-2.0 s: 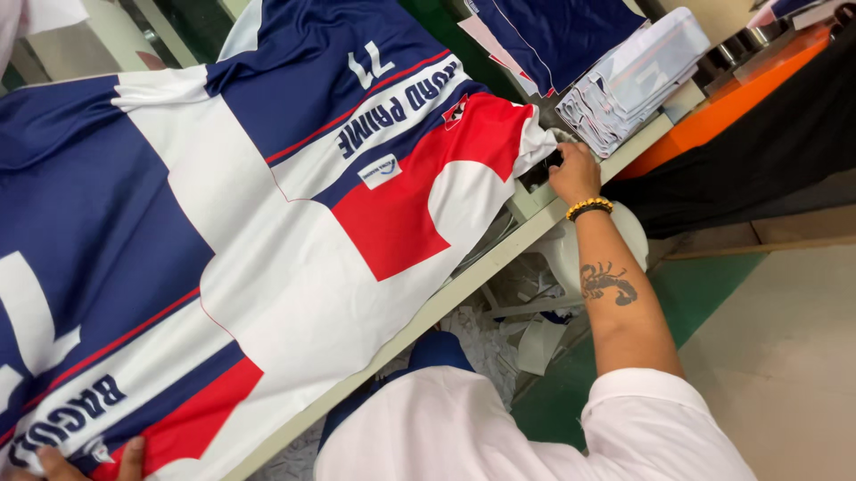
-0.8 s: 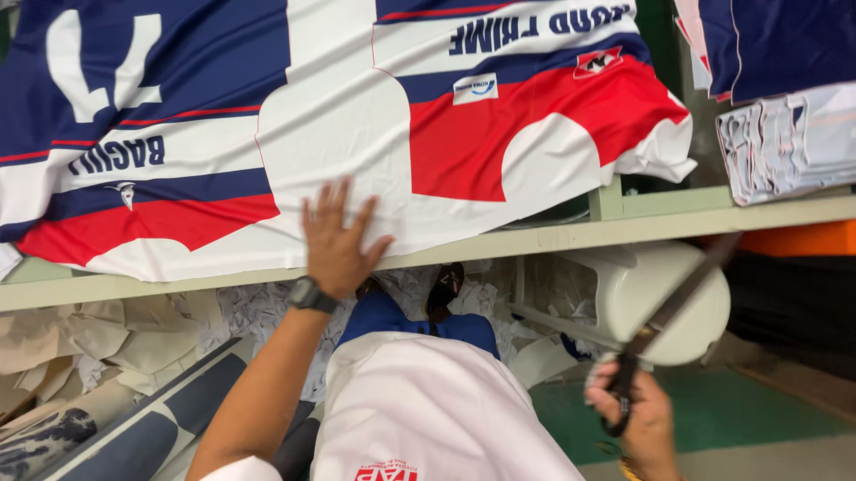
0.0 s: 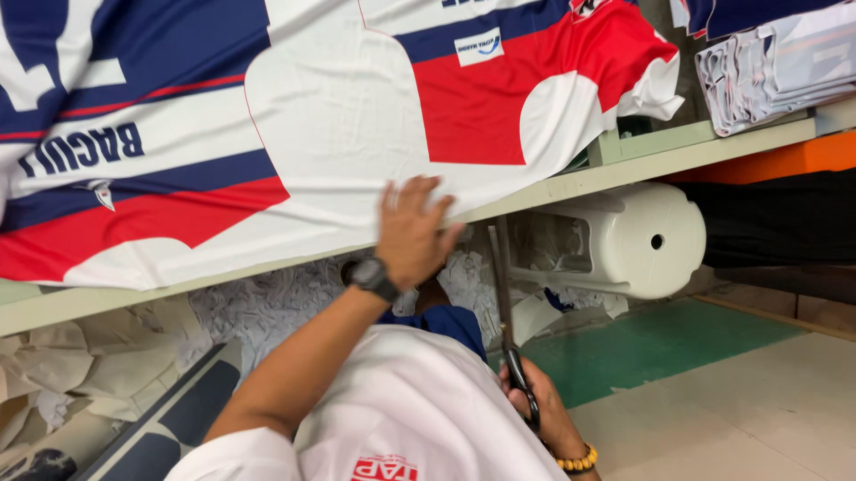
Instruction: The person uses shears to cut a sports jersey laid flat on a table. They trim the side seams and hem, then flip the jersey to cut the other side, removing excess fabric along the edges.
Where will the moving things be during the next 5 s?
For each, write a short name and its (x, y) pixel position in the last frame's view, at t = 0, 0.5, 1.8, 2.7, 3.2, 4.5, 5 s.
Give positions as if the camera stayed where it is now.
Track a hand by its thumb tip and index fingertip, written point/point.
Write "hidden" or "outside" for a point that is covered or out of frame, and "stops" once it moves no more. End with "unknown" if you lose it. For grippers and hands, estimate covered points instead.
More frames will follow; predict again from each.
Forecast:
black-handled shears: (507, 327) (466, 317) (442, 252) (440, 225) (436, 190) (423, 160) (429, 155)
navy, red and white jersey fabric: (328, 73) (329, 91) (329, 97) (332, 95) (334, 84) (326, 73) (324, 64)
left hand: (464, 228)/(454, 199) (413, 216)/(408, 213) (411, 225)/(406, 220) (408, 227)/(402, 221) (406, 228)/(402, 224) (347, 191)/(349, 190) (330, 179)/(336, 180)
right hand: (513, 398)/(504, 376) (473, 374)/(465, 367) (434, 292)/(439, 309) (434, 267)/(439, 286) (442, 229)/(436, 250) (436, 183)/(435, 217) (437, 183)/(448, 212)

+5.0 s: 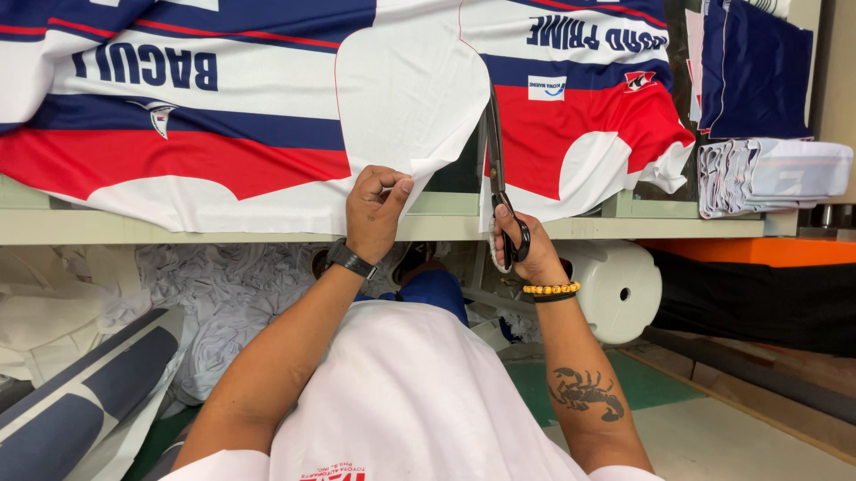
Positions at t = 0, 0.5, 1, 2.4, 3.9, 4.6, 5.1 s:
black-handled shears: (496, 178) (507, 188) (520, 182) (562, 172) (551, 146) (564, 133) (569, 126)
navy, red and white jersey fabric: (408, 67) (412, 93) (420, 100) (455, 106) (447, 100) (453, 100) (455, 100)
left hand: (409, 181)/(409, 182) (397, 219)/(395, 219) (407, 226)/(404, 224) (416, 234)/(412, 233) (421, 258)/(416, 256) (429, 256)/(424, 255) (432, 258)/(425, 257)
right hand: (501, 205)/(498, 233) (521, 215)/(512, 242) (530, 209)/(525, 236) (580, 201)/(591, 221) (576, 172)/(584, 191) (595, 160)/(607, 168) (605, 151)/(622, 153)

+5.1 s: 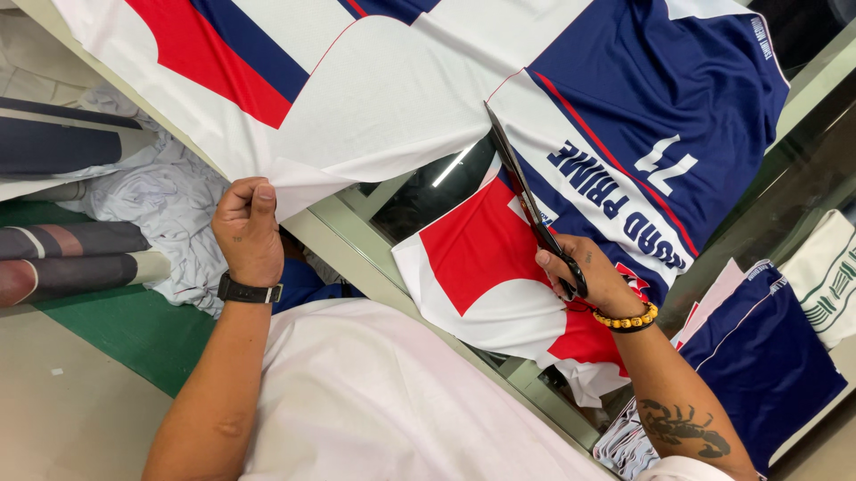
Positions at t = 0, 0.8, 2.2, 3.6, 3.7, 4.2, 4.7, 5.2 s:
black-handled shears: (527, 200) (529, 194) (418, 319) (294, 350) (286, 356) (285, 264) (279, 250) (289, 251)
navy, red and white jersey fabric: (435, 64) (435, 65) (460, 95) (481, 121) (482, 128) (459, 93) (461, 84) (465, 76)
left hand: (267, 189)/(270, 187) (259, 194)/(267, 190) (301, 191)/(305, 141) (365, 260)/(420, 241) (353, 262)/(406, 246) (323, 144)/(335, 147) (318, 145)/(329, 154) (320, 151)/(325, 154)
right hand: (536, 253)/(552, 273) (546, 240)/(556, 265) (397, 390)/(388, 367) (216, 370)/(239, 344) (208, 369)/(235, 347) (218, 301)/(238, 293) (212, 296)/(232, 291) (228, 285)/(236, 302)

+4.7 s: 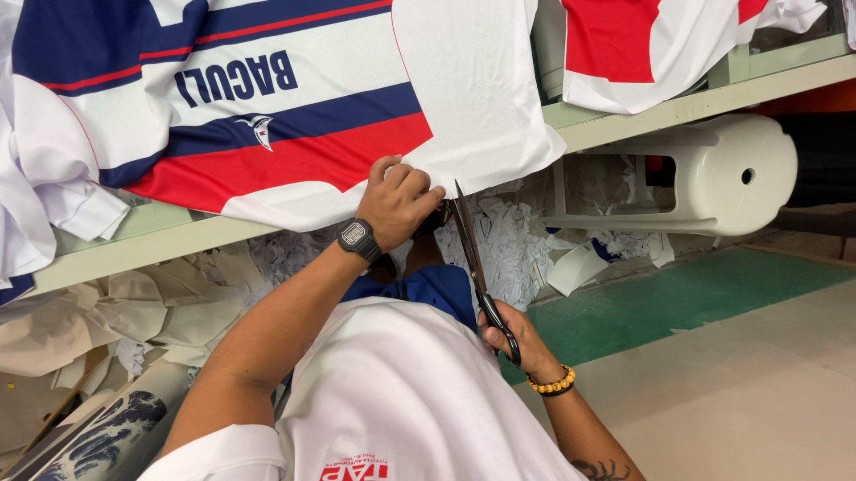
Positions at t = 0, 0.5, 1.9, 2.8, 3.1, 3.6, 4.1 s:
black-handled shears: (477, 274) (482, 268) (460, 211) (457, 219) (456, 217) (453, 215) (445, 181)
navy, red and white jersey fabric: (455, 47) (453, 39) (440, 23) (432, 19) (429, 16) (424, 13) (423, 12)
left hand: (427, 193)/(439, 189) (434, 193)/(439, 191) (429, 206)/(427, 204) (429, 207)/(425, 203) (428, 207)/(424, 200) (423, 201)/(417, 193) (412, 197)/(406, 186)
right hand: (488, 334)/(483, 326) (486, 320)/(494, 328) (475, 257)/(479, 275) (463, 260)/(474, 282) (461, 260)/(471, 282) (462, 258)/(464, 276) (463, 223)/(458, 245)

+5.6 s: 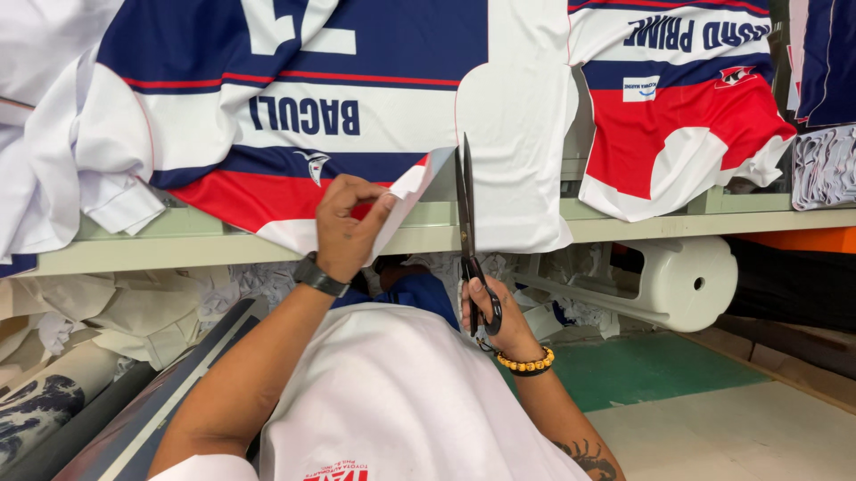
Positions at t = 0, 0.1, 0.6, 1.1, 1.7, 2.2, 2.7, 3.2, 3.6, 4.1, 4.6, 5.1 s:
black-handled shears: (468, 238) (464, 236) (462, 214) (456, 207) (453, 207) (456, 196) (456, 172) (451, 166) (445, 171) (441, 178) (430, 175) (413, 172)
navy, red and white jersey fabric: (506, 80) (503, 83) (501, 83) (500, 66) (507, 64) (514, 63) (512, 54) (505, 44) (513, 46) (523, 67) (514, 60) (505, 63)
left hand: (392, 201)/(387, 195) (381, 204)/(377, 200) (378, 223)/(374, 220) (366, 210)/(364, 204) (350, 186)/(349, 186) (345, 161)/(344, 159) (336, 164)/(337, 160) (329, 159)/(331, 155) (323, 152)/(326, 150) (324, 146)/(326, 145) (312, 139)/(314, 135) (294, 119)/(297, 117)
right hand: (474, 277)/(463, 298) (471, 276)/(461, 298) (468, 256)/(456, 276) (457, 250)/(450, 273) (447, 247)/(446, 275) (457, 232)/(438, 255) (461, 207)/(438, 231) (456, 199)/(435, 224) (440, 200)/(426, 228) (429, 204)/(415, 231) (416, 202)/(402, 230) (393, 195)/(378, 221)

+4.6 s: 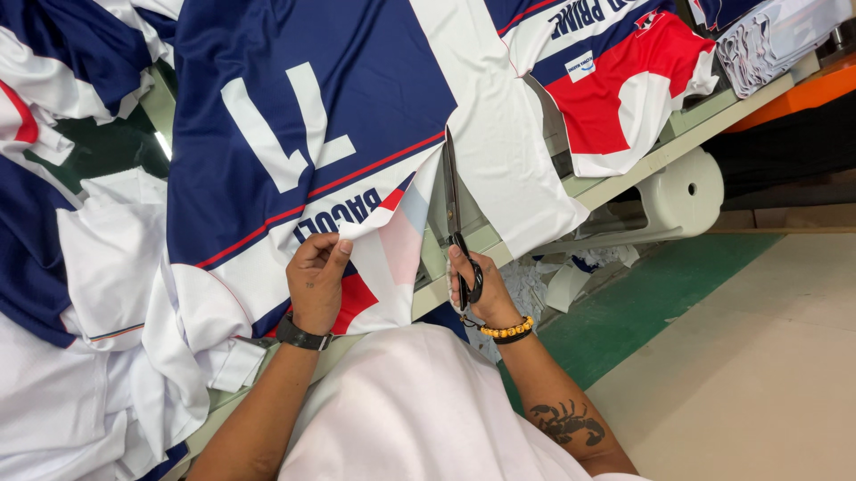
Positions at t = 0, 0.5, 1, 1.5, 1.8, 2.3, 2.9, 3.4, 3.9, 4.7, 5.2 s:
black-handled shears: (452, 218) (437, 223) (434, 216) (432, 197) (431, 197) (433, 198) (434, 200) (433, 197) (431, 196) (434, 186) (437, 181)
left hand: (349, 244)/(347, 240) (328, 236)/(327, 233) (323, 236)/(322, 232) (323, 239)/(321, 234) (323, 242)/(322, 237) (325, 242)/(323, 237) (323, 240)/(321, 237) (322, 237)/(321, 236) (323, 237)/(323, 235) (317, 244)/(319, 241) (315, 246)/(317, 244)
right hand: (454, 246)/(453, 274) (431, 251)/(430, 278) (428, 243)/(420, 270) (433, 220)/(418, 248) (431, 218)/(415, 246) (429, 217)/(414, 246) (427, 216)/(415, 246) (424, 213)/(412, 244) (420, 210)/(410, 242) (433, 199)/(409, 227) (437, 192)/(411, 222)

